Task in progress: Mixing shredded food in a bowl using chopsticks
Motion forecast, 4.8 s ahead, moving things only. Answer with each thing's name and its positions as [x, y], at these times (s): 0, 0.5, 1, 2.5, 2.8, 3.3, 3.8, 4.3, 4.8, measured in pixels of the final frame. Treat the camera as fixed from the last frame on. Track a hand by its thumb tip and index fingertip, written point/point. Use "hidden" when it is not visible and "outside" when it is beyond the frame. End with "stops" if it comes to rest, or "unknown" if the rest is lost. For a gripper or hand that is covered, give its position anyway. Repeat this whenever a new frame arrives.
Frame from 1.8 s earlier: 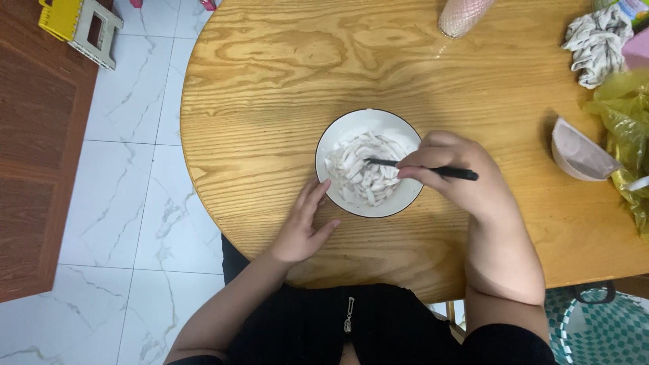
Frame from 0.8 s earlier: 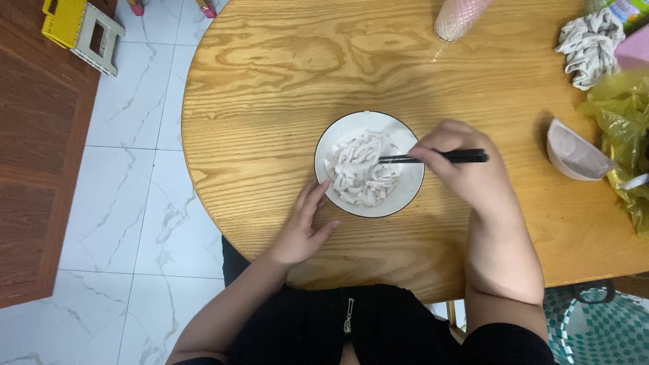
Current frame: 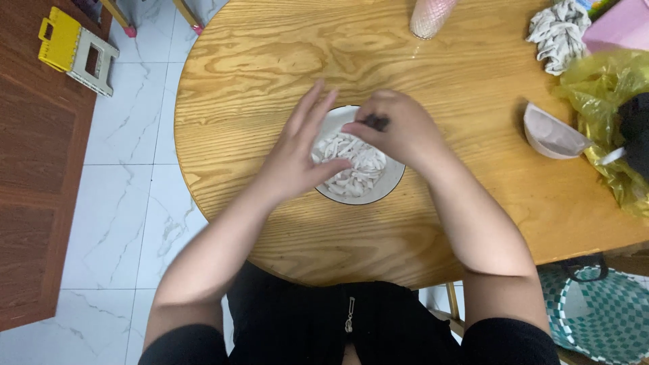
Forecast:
pair of black chopsticks: [373, 124] [357, 99] [310, 121] [311, 173] [299, 139] [321, 176] [324, 169] [342, 167] [315, 159]
left hand: [355, 162]/[337, 88] [378, 94]/[370, 94] [320, 124]/[323, 118] [321, 175]/[314, 177] [307, 139]/[303, 138] [341, 172]/[337, 178] [333, 179]/[334, 176] [345, 177]/[349, 175] [320, 168]/[324, 163]
right hand: [348, 130]/[357, 123] [417, 119]/[412, 105] [396, 128]/[385, 114] [394, 123]/[378, 109] [396, 125]/[380, 111] [395, 127]/[379, 113] [396, 125]/[381, 113] stops

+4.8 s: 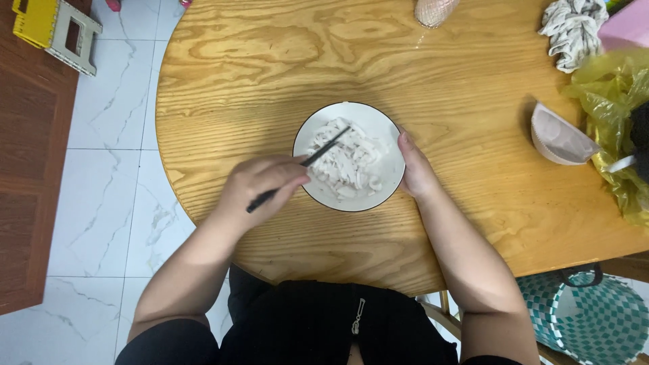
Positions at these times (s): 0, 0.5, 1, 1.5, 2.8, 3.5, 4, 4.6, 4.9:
pair of black chopsticks: [300, 168] [319, 205] [270, 179] [308, 171] [295, 175] [324, 167] [268, 138] [296, 165] [268, 148]
left hand: [306, 179]/[311, 174] [327, 212]/[333, 210] [282, 176]/[281, 175] [313, 163]/[311, 164] [311, 169]/[308, 169] [330, 158]/[328, 160] [273, 124]/[270, 127] [306, 156]/[306, 156] [276, 137]/[274, 141]

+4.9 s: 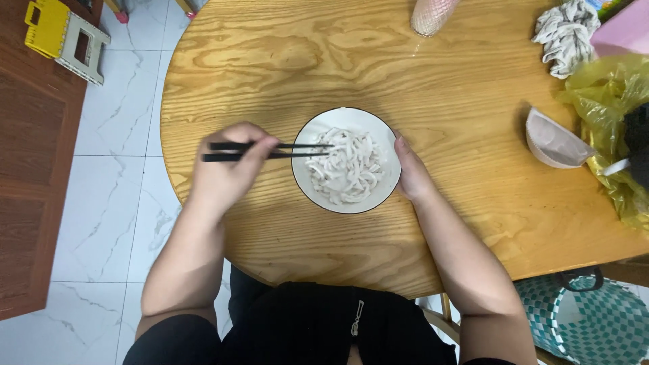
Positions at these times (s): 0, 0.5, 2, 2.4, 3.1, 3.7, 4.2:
pair of black chopsticks: [268, 151] [300, 158] [327, 175] [329, 199] [270, 177] [261, 137] [281, 179]
left hand: [276, 140]/[274, 144] [310, 147]/[310, 149] [335, 180]/[335, 177] [337, 201]/[338, 195] [281, 164]/[279, 173] [273, 128]/[271, 134] [296, 181]/[293, 178]

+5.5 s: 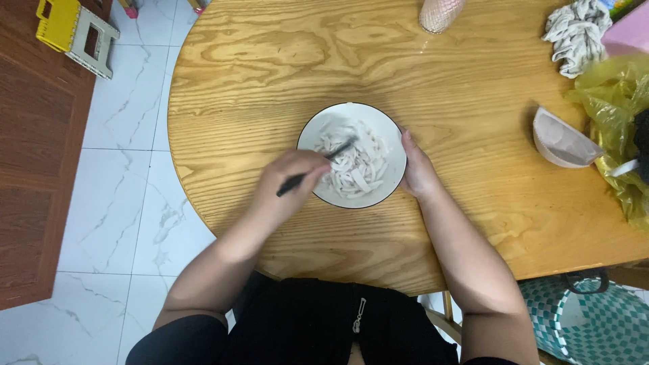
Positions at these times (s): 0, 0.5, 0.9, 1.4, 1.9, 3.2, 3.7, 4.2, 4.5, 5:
pair of black chopsticks: [317, 166] [311, 180] [305, 187] [291, 188] [316, 203] [297, 176] [335, 193] [292, 165] [294, 200] [319, 205]
left hand: [330, 168]/[330, 167] [320, 184]/[322, 181] [322, 189]/[322, 186] [303, 186]/[303, 186] [332, 194]/[328, 201] [307, 173]/[306, 169] [350, 194]/[349, 189] [307, 166]/[307, 164] [309, 192]/[305, 196] [328, 202]/[326, 203]

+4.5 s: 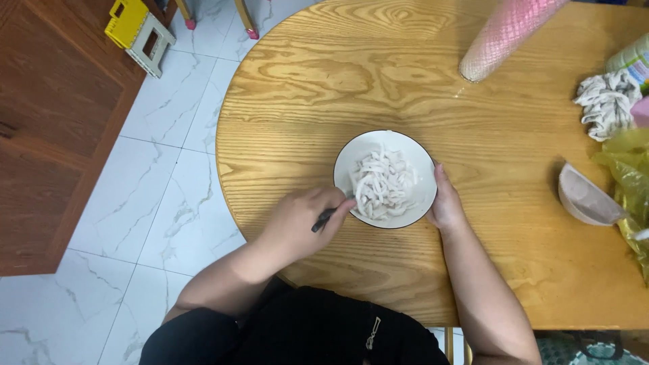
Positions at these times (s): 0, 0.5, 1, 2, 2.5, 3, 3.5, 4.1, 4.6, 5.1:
pair of black chopsticks: [335, 211] [355, 219] [329, 172] [333, 181] [379, 225] [343, 179] [366, 224] [340, 206] [326, 182] [318, 161]
left hand: [351, 205]/[344, 209] [364, 217]/[361, 219] [339, 172]/[336, 172] [342, 184]/[341, 183] [385, 236]/[387, 232] [351, 184]/[350, 182] [376, 228]/[378, 225] [356, 206]/[352, 208] [322, 167]/[321, 175] [293, 142]/[300, 152]

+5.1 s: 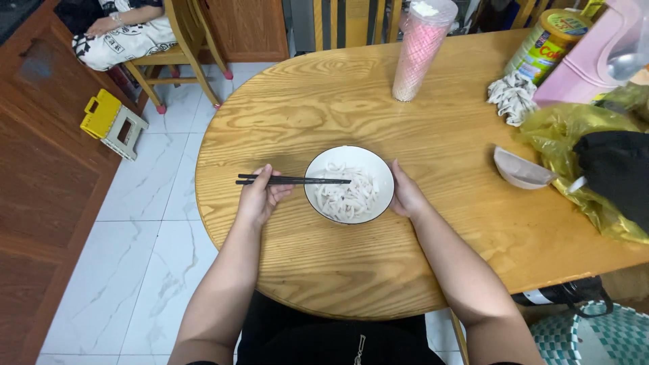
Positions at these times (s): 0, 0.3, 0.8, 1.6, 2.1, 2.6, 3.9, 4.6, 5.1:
pair of black chopsticks: [293, 179] [296, 180] [300, 180] [300, 176] [311, 152] [307, 157] [342, 179] [332, 176] [304, 170]
white bowl of shredded food: [349, 185] [348, 185] [348, 185] [349, 182] [351, 185] [356, 178] [356, 179] [358, 181] [362, 178]
left hand: [269, 167]/[276, 175] [273, 166]/[280, 173] [278, 164]/[284, 175] [278, 160]/[287, 173] [311, 137]/[313, 146] [317, 157]/[318, 154] [349, 185]/[352, 180] [338, 177]/[339, 175] [315, 165]/[312, 168]
right hand: [393, 158]/[371, 158] [385, 163]/[367, 163] [384, 163]/[365, 164] [398, 149]/[368, 153] [380, 160]/[373, 158] [390, 161]/[385, 155] stops

